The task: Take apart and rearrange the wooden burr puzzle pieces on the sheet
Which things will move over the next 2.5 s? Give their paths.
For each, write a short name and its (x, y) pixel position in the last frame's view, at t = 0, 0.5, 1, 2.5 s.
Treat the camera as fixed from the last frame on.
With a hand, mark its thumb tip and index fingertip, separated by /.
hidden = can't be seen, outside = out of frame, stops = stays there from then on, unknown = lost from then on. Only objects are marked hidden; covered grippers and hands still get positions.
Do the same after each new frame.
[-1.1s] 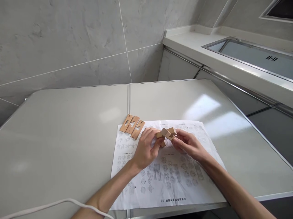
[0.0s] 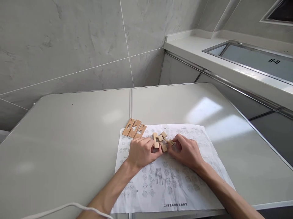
wooden burr puzzle pieces: (162, 141) (161, 148) (161, 151) (125, 146)
left hand: (158, 146)/(151, 152) (167, 156)/(164, 137) (167, 157)/(166, 141) (109, 162)/(100, 177)
right hand: (171, 145)/(176, 147) (170, 147)/(169, 149) (168, 145)/(168, 151) (178, 145)/(177, 151)

